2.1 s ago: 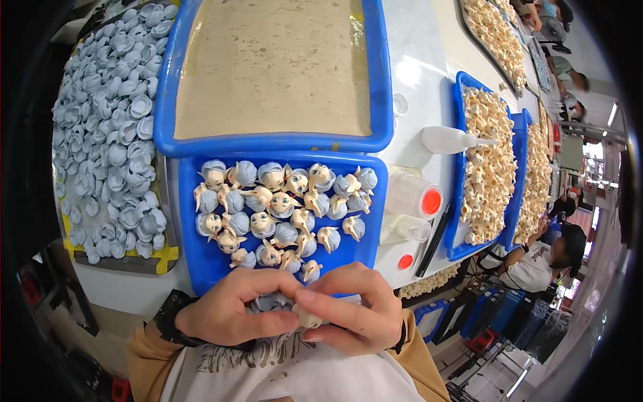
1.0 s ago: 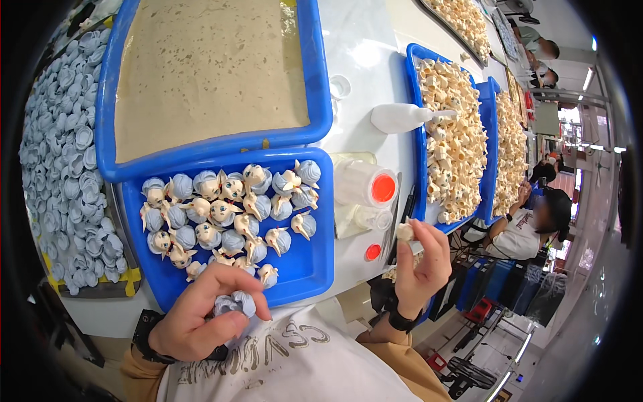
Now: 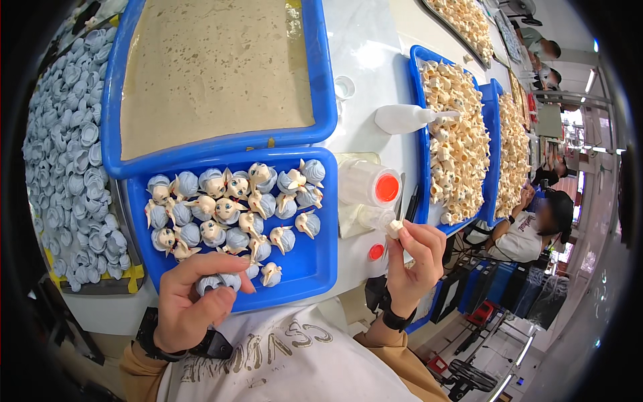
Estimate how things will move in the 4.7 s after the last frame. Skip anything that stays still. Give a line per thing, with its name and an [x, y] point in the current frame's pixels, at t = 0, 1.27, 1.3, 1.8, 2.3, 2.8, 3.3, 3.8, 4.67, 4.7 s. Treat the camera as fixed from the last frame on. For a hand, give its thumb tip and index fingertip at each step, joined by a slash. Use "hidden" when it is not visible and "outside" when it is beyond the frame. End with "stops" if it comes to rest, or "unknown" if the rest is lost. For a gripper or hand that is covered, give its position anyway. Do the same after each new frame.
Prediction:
cream elf doll head: [395, 228] [261, 295] [261, 296] [262, 309] [407, 191] [395, 168] stops
cream elf doll head: hidden hidden hidden hidden hidden hidden [433, 192] [456, 219] [393, 226] [393, 225]
handful of light blue doll hair pieces: [218, 284] [223, 299] [222, 299] [233, 308] [214, 300] [231, 300] [235, 299] [229, 297] stops
left hand: [227, 291]/[240, 265] [259, 311]/[259, 275] [259, 310]/[258, 276] [256, 312]/[261, 305] [195, 294]/[235, 296] [245, 315]/[251, 278] [249, 316]/[255, 281] [242, 310]/[250, 278] stops
right hand: [391, 237]/[400, 231] [272, 309]/[270, 285] [270, 312]/[268, 284] [249, 325]/[257, 286] [402, 204]/[413, 180] [434, 206]/[445, 196] [432, 200]/[438, 185] [455, 221]/[468, 214] [382, 232]/[400, 217] [382, 231]/[400, 216]

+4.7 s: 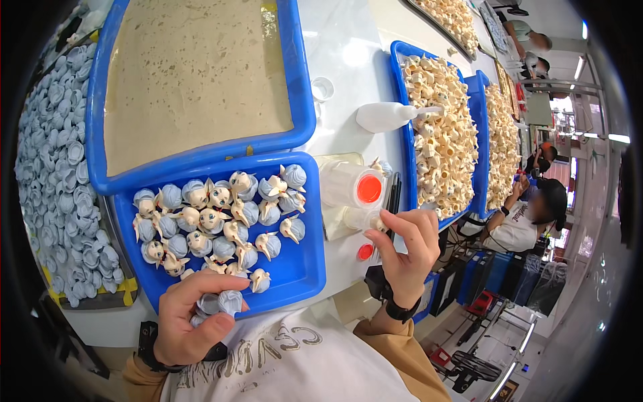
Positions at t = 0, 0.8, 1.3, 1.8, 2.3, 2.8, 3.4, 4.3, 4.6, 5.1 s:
cream elf doll head: [380, 225] [382, 228] [381, 224] [381, 224] [375, 221] [380, 262] [262, 332] [283, 322] [281, 264] [281, 244]
handful of light blue doll hair pieces: [218, 305] [220, 307] [217, 311] [218, 310] [216, 308] [216, 317] [211, 322] [218, 329] [225, 298] [186, 294]
left hand: [230, 317]/[237, 284] [239, 324]/[239, 290] [250, 330]/[238, 296] [250, 330]/[236, 295] [248, 329]/[234, 292] [254, 340]/[236, 302] [259, 344]/[235, 314] [242, 382]/[243, 322] [233, 308]/[237, 274] [196, 305]/[188, 264]
right hand: [369, 232]/[386, 216] [370, 236]/[392, 226] [377, 231]/[393, 220] [380, 230]/[391, 217] [377, 229]/[387, 213] [360, 276]/[389, 258] [270, 345]/[276, 319] [277, 332]/[283, 303] [286, 281]/[283, 243] [388, 157]/[409, 112]

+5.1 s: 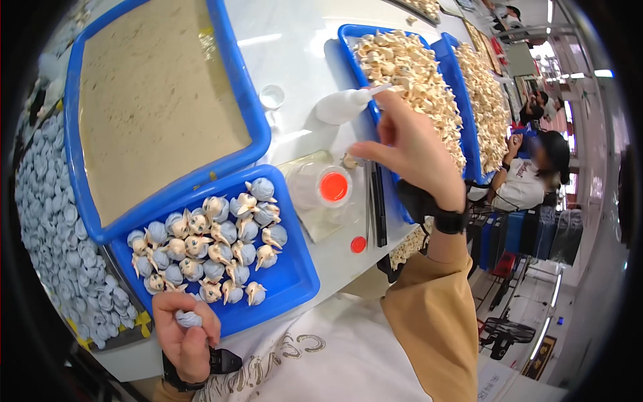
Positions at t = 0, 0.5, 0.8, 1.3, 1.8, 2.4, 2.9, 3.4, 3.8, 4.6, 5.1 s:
handful of light blue doll hair pieces: [188, 319] [190, 324] [200, 330] [201, 334] [203, 336] [206, 335] [205, 332] [195, 323] [203, 327] [233, 334] [215, 343]
white squeeze bottle with nozzle: [342, 107] [429, 223] [400, 255] [411, 259] [410, 258] [407, 254] [402, 169] [340, 108] stops
left hand: [197, 328]/[186, 292] [189, 333]/[202, 315] [200, 346]/[209, 312] [207, 349]/[208, 313] [217, 353]/[207, 317] [224, 346]/[215, 317] [211, 348]/[206, 308] [199, 340]/[184, 292] [200, 342]/[191, 303] [256, 341]/[246, 320] [253, 341]/[238, 328]
right hand: [358, 149]/[372, 97] [432, 234]/[442, 200] [403, 262]/[403, 234] [410, 262]/[415, 233] [410, 262]/[415, 234] [407, 262]/[411, 232] [401, 179]/[407, 155] [425, 146]/[432, 135] [401, 193]/[408, 184] [311, 332]/[320, 318] [237, 358]/[230, 320]

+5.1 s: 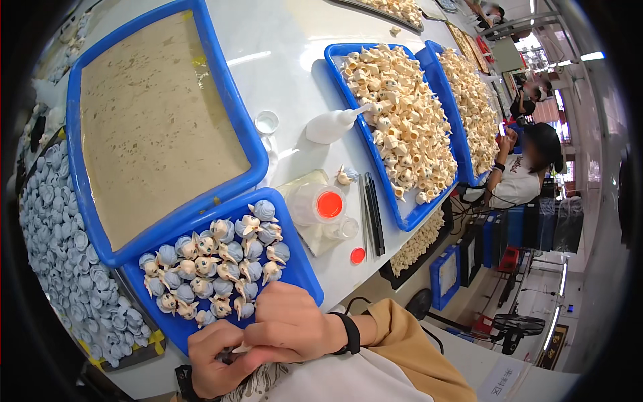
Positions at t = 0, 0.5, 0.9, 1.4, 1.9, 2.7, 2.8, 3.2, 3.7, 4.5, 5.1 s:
cream elf doll head: hidden [296, 352] [377, 234] [361, 230] [353, 229] [367, 239] [347, 297] [281, 344] [269, 339] [276, 351] [304, 316]
handful of light blue doll hair pieces: [227, 355] [253, 351] [233, 345] [232, 344] [224, 341] [224, 342] [227, 338] [229, 346] [239, 353] [249, 360] [210, 356]
left hand: [263, 350]/[247, 339] [273, 359]/[255, 333] [255, 357]/[233, 326] [259, 358]/[230, 326] [243, 352]/[224, 322] [246, 348]/[238, 310] [248, 346]/[242, 300] [269, 349]/[242, 321] [269, 346]/[251, 328] [278, 361]/[264, 345] [234, 374]/[242, 336]
right hand: [249, 366]/[239, 331] [302, 369]/[287, 343] [370, 242]/[383, 226] [355, 241]/[365, 223] [354, 239]/[359, 222] [357, 253]/[375, 235] [336, 320]/[350, 282] [280, 367]/[272, 336] [271, 355]/[266, 335] [283, 363]/[268, 339] [299, 324]/[294, 301]

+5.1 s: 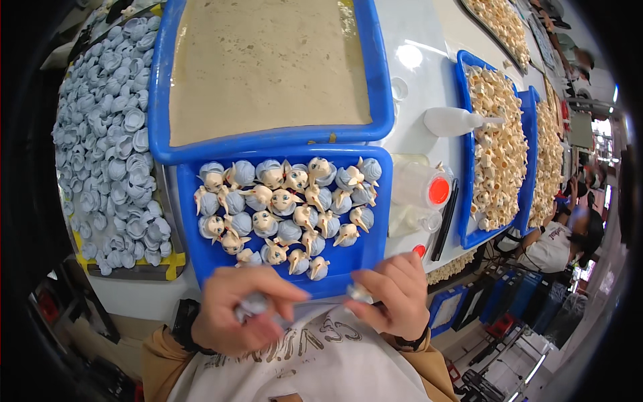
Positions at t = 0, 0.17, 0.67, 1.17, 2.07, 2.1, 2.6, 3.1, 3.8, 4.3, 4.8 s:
cream elf doll head: [359, 293] [320, 278] hidden hidden hidden hidden hidden hidden hidden hidden hidden
cream elf doll head: hidden hidden hidden hidden [483, 224] [485, 225] [283, 325] [377, 316] [439, 237] [433, 228] [436, 232]
handful of light blue doll hair pieces: [252, 307] [216, 275] [231, 299] [264, 324] [257, 269] [262, 274] [260, 308] [270, 286] [272, 279] [278, 280] [283, 278]
blue tray of assembled doll heads: [283, 221] [283, 221] [283, 221] [257, 219] [238, 214] stops
left hand: [283, 338]/[294, 294] [227, 297]/[211, 246] [231, 281]/[243, 275] [298, 345]/[296, 318] [266, 279]/[268, 250] [269, 281]/[271, 253] [286, 314]/[280, 301] [272, 291]/[288, 266] [284, 295]/[284, 253] [289, 303]/[288, 261] [281, 290]/[292, 260]
right hand: [347, 300]/[358, 275] [330, 290]/[328, 261] [327, 289]/[329, 268] [343, 261]/[362, 224] [481, 232]/[490, 225] [482, 233]/[491, 225] [294, 339]/[308, 311] [377, 327]/[392, 299] [433, 244]/[448, 230] [430, 238]/[442, 221] [429, 238]/[447, 225]

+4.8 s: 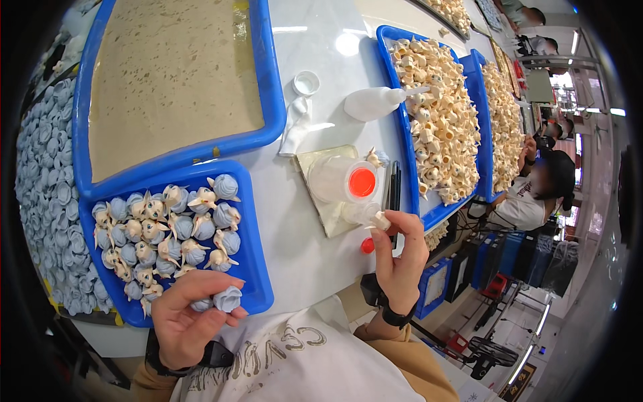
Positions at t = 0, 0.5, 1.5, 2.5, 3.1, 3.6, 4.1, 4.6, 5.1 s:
cream elf doll head: [381, 221] [276, 330] [237, 319] [214, 286] [385, 182] [387, 177] stops
cream elf doll head: hidden hidden hidden hidden hidden [423, 183] [247, 321] [242, 336] [417, 261]
handful of light blue doll hair pieces: [219, 300] [213, 307] [136, 318] [139, 316] [158, 306] [197, 311] [204, 326] [211, 339] [228, 315]
left hand: [220, 312]/[224, 281] [228, 323]/[223, 284] [128, 316]/[125, 272] [113, 314]/[146, 312] [130, 307]/[166, 283] [195, 331]/[187, 290] [240, 362]/[244, 338] [248, 360]/[241, 334] [232, 340]/[234, 324]
right hand: [374, 230]/[389, 213] [275, 350]/[276, 324] [242, 323]/[227, 295] [229, 302]/[210, 284] [385, 198]/[392, 168] [419, 195]/[427, 181] [279, 335]/[262, 317] [264, 359]/[234, 349] [396, 289]/[413, 257]

